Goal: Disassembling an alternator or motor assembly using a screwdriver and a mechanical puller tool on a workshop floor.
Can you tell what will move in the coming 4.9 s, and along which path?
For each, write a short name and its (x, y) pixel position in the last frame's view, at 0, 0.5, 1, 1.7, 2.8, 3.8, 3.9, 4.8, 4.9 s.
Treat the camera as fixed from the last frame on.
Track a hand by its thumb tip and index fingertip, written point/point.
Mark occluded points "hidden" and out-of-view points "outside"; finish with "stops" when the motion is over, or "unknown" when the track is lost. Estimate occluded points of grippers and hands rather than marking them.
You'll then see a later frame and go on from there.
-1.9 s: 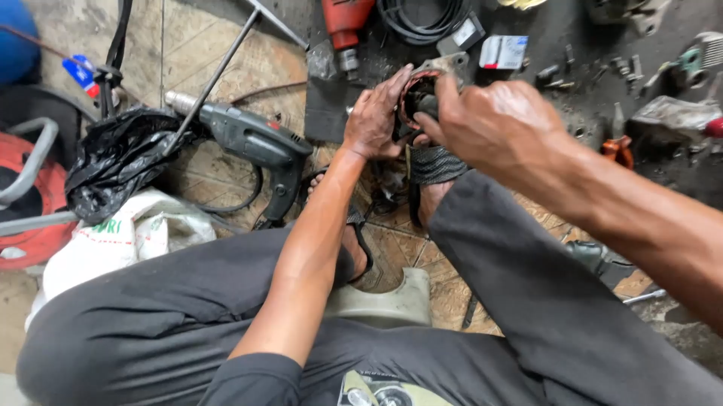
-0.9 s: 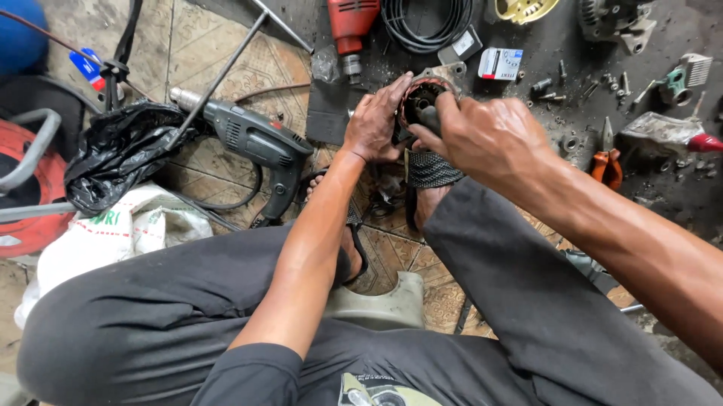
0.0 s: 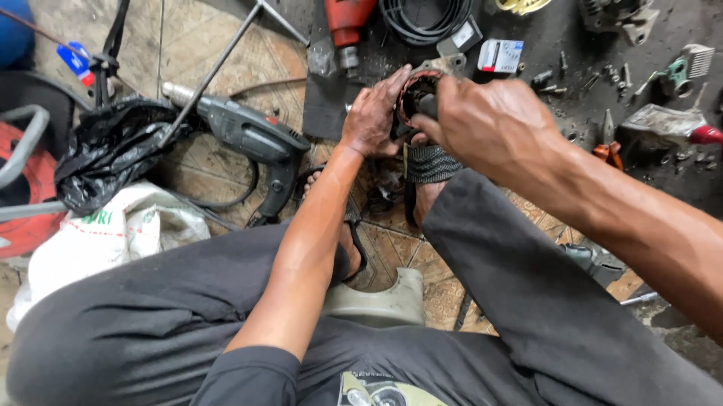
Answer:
screwdriver with green and black handle: (428, 107) (422, 111) (418, 99) (421, 101) outside (569, 130) (581, 132) (607, 179) (614, 190)
left hand: (411, 137)/(404, 71) (402, 131)/(402, 72) (422, 137)/(402, 69) (382, 107)/(401, 72) (406, 135)/(401, 73) (394, 144)/(402, 67) (383, 140)/(404, 68) (470, 167)/(471, 165) (470, 171)/(470, 168)
right hand: (413, 121)/(460, 107) (408, 128)/(444, 118) (448, 116)/(434, 110) (418, 120)/(432, 90) outside (550, 127)/(565, 122) (556, 128)/(575, 123) outside/(695, 196) outside/(704, 219)

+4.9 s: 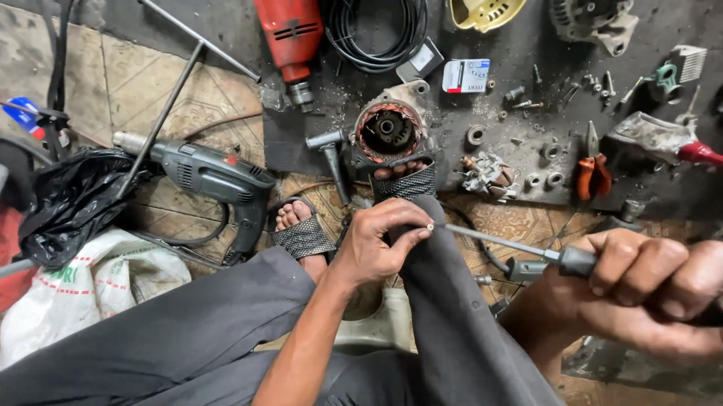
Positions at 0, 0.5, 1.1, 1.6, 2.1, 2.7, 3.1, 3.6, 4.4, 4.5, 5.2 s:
screwdriver with green and black handle: (576, 262) (560, 259) (555, 252) (562, 244) (533, 254) (446, 206) (424, 188) (413, 181) (413, 176) (416, 169) (406, 145)
small metal screw: (430, 227) (429, 231) (431, 236) (431, 245) (414, 226) (395, 136) hidden hidden hidden hidden hidden
left hand: (429, 230)/(429, 227) (428, 232)/(429, 228) (426, 234)/(428, 231) (429, 243)/(430, 244) (409, 225)/(414, 225) (390, 155)/(392, 135) (390, 150)/(388, 126) (388, 148)/(385, 127) (390, 147)/(384, 128) (392, 145)/(383, 127) (398, 156)/(394, 97)
right hand: outside/(670, 306) (721, 315)/(685, 297) (697, 294)/(675, 282) (687, 292)/(680, 274) (609, 300)/(569, 266) (452, 266)/(460, 234) (419, 239)/(422, 208) (405, 238)/(405, 208) (402, 230)/(404, 195) (405, 222)/(411, 183) (407, 167)/(406, 126)

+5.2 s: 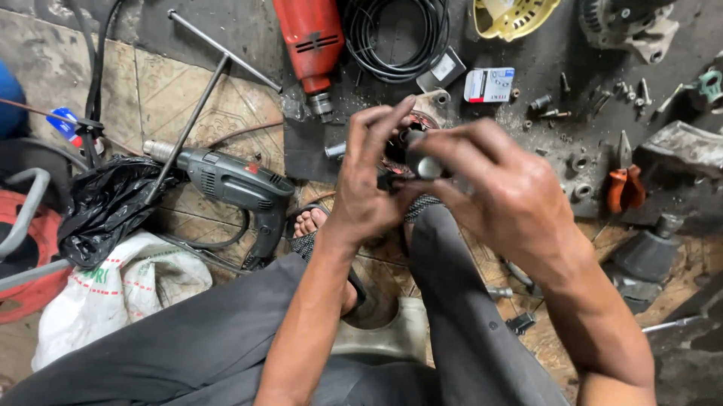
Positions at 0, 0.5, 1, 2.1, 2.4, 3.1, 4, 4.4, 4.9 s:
screwdriver with green and black handle: (423, 158) (400, 158) (389, 176) (423, 137) (416, 112) (418, 129) (429, 117) (420, 132) (436, 138)
left hand: (414, 167)/(411, 109) (403, 163)/(398, 99) (432, 176)/(417, 137) (376, 174)/(381, 113) (373, 182)/(375, 119) outside (326, 374)/(317, 315) (324, 371)/(316, 312) (323, 366)/(301, 326)
right hand: (424, 180)/(423, 139) (425, 201)/(398, 153) (426, 183)/(409, 152) (424, 168)/(461, 125) (414, 131)/(443, 101) (432, 134)/(418, 91) (439, 133)/(450, 95) (441, 146)/(431, 109) (453, 164)/(447, 117)

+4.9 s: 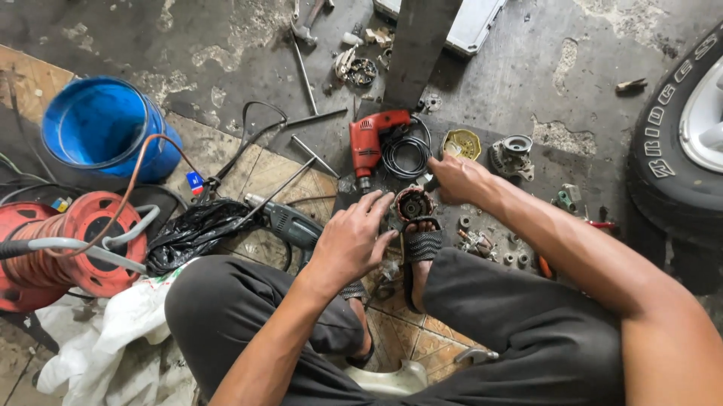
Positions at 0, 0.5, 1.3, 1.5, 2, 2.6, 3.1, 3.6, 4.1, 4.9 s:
left hand: (392, 237)/(392, 194) (391, 263)/(394, 221) (391, 267)/(391, 222) stops
right hand: (442, 196)/(437, 174) (443, 188)/(434, 173) (427, 182)/(447, 184) (440, 189)/(438, 170) (434, 190)/(434, 169) (437, 193)/(431, 172) (439, 188)/(434, 168) (433, 191)/(436, 172) (440, 188)/(435, 168) (426, 185)/(439, 181)

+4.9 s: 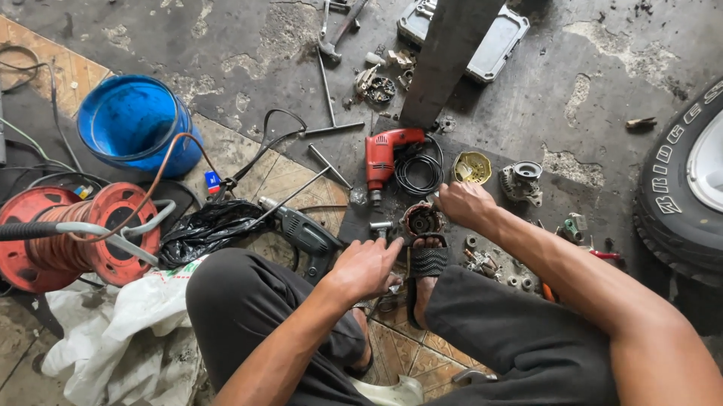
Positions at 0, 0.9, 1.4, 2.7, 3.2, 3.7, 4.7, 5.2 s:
right hand: (438, 202)/(450, 200) (450, 212)/(447, 195) (448, 210)/(443, 194) (423, 204)/(443, 201) (427, 204)/(449, 197) (432, 201)/(449, 202) (432, 199)/(450, 204) (428, 208)/(449, 206)

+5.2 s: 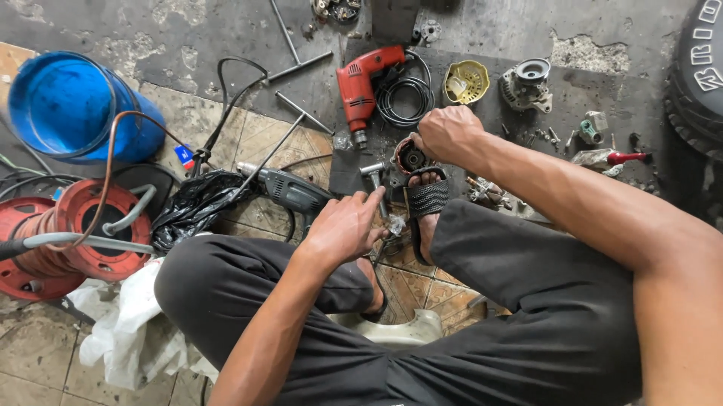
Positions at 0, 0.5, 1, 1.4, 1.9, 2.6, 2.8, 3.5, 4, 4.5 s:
screwdriver with green and black handle: (415, 139) (412, 137) (414, 136) (418, 133) (414, 131) (421, 132) (421, 129) hidden hidden (524, 141)
left hand: (382, 234)/(380, 188) (380, 235)/(378, 189) (381, 236)/(379, 191) (379, 237)/(377, 190) (380, 234)/(376, 189) (385, 226)/(378, 184) (415, 192)/(393, 149) (433, 184)/(398, 140) (431, 183)/(395, 139) (404, 166)/(397, 148)
right hand: (414, 142)/(439, 133) (423, 142)/(432, 137) (431, 142)/(435, 145) (425, 142)/(436, 130) (432, 141)/(425, 128) (426, 135)/(440, 133) (437, 136)/(442, 135) (438, 141)/(441, 144) (448, 142)/(452, 145) (518, 161)/(527, 156)

